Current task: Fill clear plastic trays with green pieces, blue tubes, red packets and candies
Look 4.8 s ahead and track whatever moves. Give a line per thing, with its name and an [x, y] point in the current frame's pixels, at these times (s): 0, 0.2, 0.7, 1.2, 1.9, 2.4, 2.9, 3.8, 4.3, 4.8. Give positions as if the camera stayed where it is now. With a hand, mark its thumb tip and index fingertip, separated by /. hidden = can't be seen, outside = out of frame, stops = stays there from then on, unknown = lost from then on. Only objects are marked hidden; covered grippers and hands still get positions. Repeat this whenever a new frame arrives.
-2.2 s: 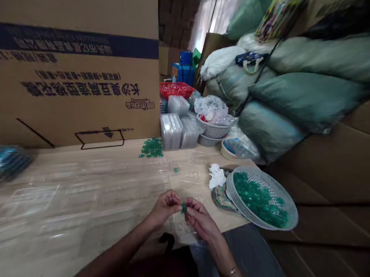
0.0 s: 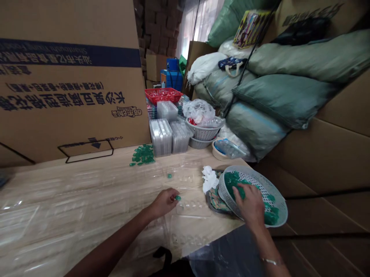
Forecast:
small green plastic piece: [178, 199] [178, 201] [180, 218] [188, 207] [186, 201] [184, 199] stops
small green plastic piece: hidden hidden hidden hidden hidden hidden hidden [174, 210] [168, 220] [171, 223]
left hand: [176, 201]/[179, 199] [179, 203]/[180, 200] [177, 220]/[182, 220] [175, 223]/[182, 210] [177, 205]/[180, 206] [227, 191]/[236, 191] [182, 212]/[186, 215] [173, 210]/[171, 207] [171, 224]/[171, 218] [174, 223]/[173, 219]
right hand: [231, 188]/[232, 186] [191, 202]/[188, 203] [180, 219]/[181, 221] [189, 212]/[190, 214] [194, 208]/[191, 207] [232, 209]/[225, 207] [247, 185]/[245, 185] [177, 210]/[176, 208] [171, 221]/[171, 218] [174, 220]/[176, 221]

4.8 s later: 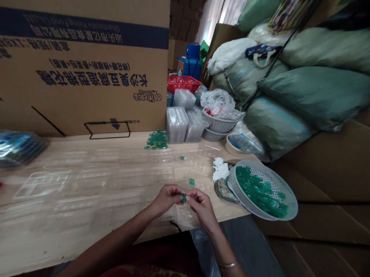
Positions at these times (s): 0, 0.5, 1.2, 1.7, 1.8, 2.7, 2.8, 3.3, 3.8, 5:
small green plastic piece: [183, 198] [187, 199] [184, 213] [183, 212] [183, 212] stops
small green plastic piece: hidden hidden hidden [193, 201] [192, 199] [182, 199] [182, 199] [182, 205] [183, 205] [188, 209]
left hand: [187, 198]/[185, 196] [188, 199]/[183, 196] [183, 215]/[186, 212] [190, 208]/[189, 201] [190, 204]/[188, 201] [182, 202]/[184, 202] [180, 202]/[185, 203] [183, 209]/[179, 207] [184, 204]/[184, 202] [182, 208]/[191, 209]
right hand: [187, 196]/[187, 198] [186, 200]/[186, 196] [195, 202]/[191, 198] [195, 203]/[195, 191] [190, 203]/[190, 190] [182, 202]/[183, 202] [181, 203]/[183, 202] [183, 208]/[184, 208] [188, 204]/[188, 202] [195, 210]/[190, 205]

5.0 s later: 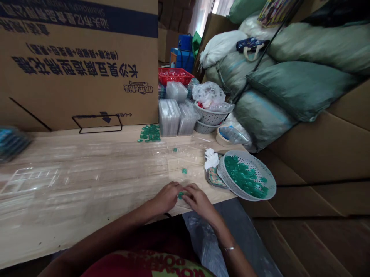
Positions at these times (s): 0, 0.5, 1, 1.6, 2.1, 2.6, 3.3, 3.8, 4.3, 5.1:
handful of green plastic pieces: hidden hidden hidden [163, 178] [160, 181] [161, 183] [165, 186] hidden hidden [168, 180]
small green plastic piece: hidden hidden hidden hidden hidden hidden [173, 179] [175, 181] [189, 174] [188, 172]
left hand: [175, 195]/[183, 195] [184, 198]/[182, 203] [180, 200]/[185, 197] [162, 166]/[168, 167] [161, 169]/[168, 171] [166, 170]/[168, 174] [173, 177]/[169, 181] [177, 181]/[174, 185] [182, 175]/[180, 178] [172, 170]/[176, 170]
right hand: [186, 196]/[182, 192] [234, 177]/[231, 172] [237, 170]/[235, 168] [172, 173]/[168, 169] [170, 173]/[166, 174] [167, 177]/[162, 176] [175, 181]/[172, 179] [176, 183]/[176, 181] [188, 178]/[184, 175] [175, 179]/[174, 181]

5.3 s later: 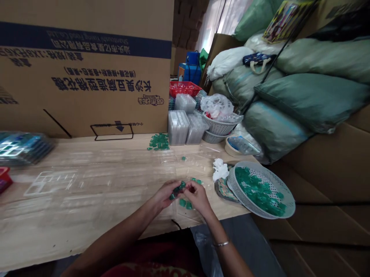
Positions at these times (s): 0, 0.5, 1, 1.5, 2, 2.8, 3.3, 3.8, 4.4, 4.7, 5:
handful of green plastic pieces: [175, 192] [173, 190] [171, 188] [168, 190] [169, 193] [169, 197] [169, 197] [170, 198] [166, 208] [160, 202] [161, 200]
small green plastic piece: [183, 185] [181, 188] [179, 189] [178, 192] [179, 193] [176, 194] [177, 196] [178, 197] [176, 198] [186, 178] [188, 179]
left hand: [183, 182]/[183, 184] [182, 188]/[179, 188] [179, 192]/[178, 191] [180, 193]/[178, 191] [180, 197]/[177, 200] [174, 198]/[173, 204] [178, 199]/[176, 205] [176, 199]/[174, 204] [179, 200]/[176, 205] [169, 190]/[172, 194] [164, 184]/[170, 190]
right hand: [184, 189]/[186, 192] [181, 189]/[182, 187] [179, 191]/[179, 188] [179, 195]/[182, 192] [182, 195]/[182, 193] [177, 197]/[177, 195] [177, 201]/[178, 198] [180, 201]/[181, 197] [177, 200]/[177, 196] [189, 180]/[186, 179] [189, 181]/[184, 179]

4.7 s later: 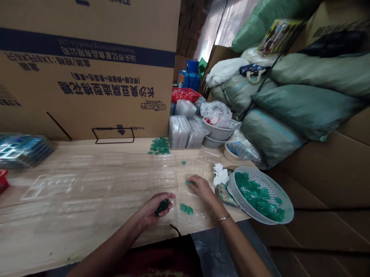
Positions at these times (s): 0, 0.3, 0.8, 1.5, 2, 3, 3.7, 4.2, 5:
handful of green plastic pieces: [162, 206] [163, 204] [168, 202] [160, 204] [175, 202] hidden hidden [158, 202] [165, 204]
small green plastic piece: [188, 182] [189, 183] [201, 187] stops
small green plastic piece: hidden hidden hidden [190, 185] [183, 202] [205, 188] stops
small green plastic piece: hidden hidden hidden hidden hidden [170, 217] [170, 217] [170, 217] [173, 204]
left hand: [171, 194]/[174, 198] [167, 187]/[173, 194] [169, 184]/[175, 191] [169, 195]/[170, 194] [184, 205]/[183, 201] [176, 194]/[174, 193] [179, 191]/[177, 190] [165, 193]/[165, 194] [175, 207]/[174, 205]
right hand: [191, 184]/[187, 183] [190, 185]/[186, 183] [176, 198]/[168, 196] [190, 188]/[189, 188] [182, 202]/[181, 202] [207, 190]/[202, 188] [206, 191]/[203, 193] [178, 215]/[175, 217] [174, 205]/[176, 208]

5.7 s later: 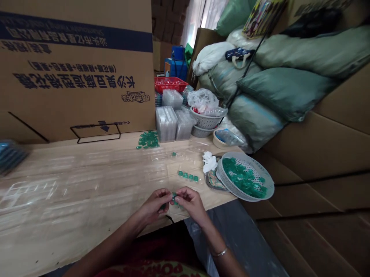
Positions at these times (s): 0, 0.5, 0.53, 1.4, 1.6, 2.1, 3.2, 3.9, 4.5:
handful of green plastic pieces: [163, 205] [162, 200] [163, 200] hidden hidden hidden [173, 193] [173, 199] hidden
small green plastic piece: [174, 197] [199, 179] stops
left hand: [174, 194]/[170, 200] [166, 187]/[169, 192] [165, 186]/[169, 192] [173, 194]/[172, 194] [172, 196]/[172, 194] [177, 213]/[176, 208] [168, 179]/[179, 187] [171, 188]/[181, 191] [174, 199]/[176, 198]
right hand: [177, 196]/[177, 194] [201, 180]/[198, 182] [201, 181]/[198, 182] [176, 198]/[175, 200] [172, 197]/[174, 201] [178, 212]/[179, 216] [174, 203]/[171, 203] [175, 201]/[177, 205] [176, 202]/[175, 204]

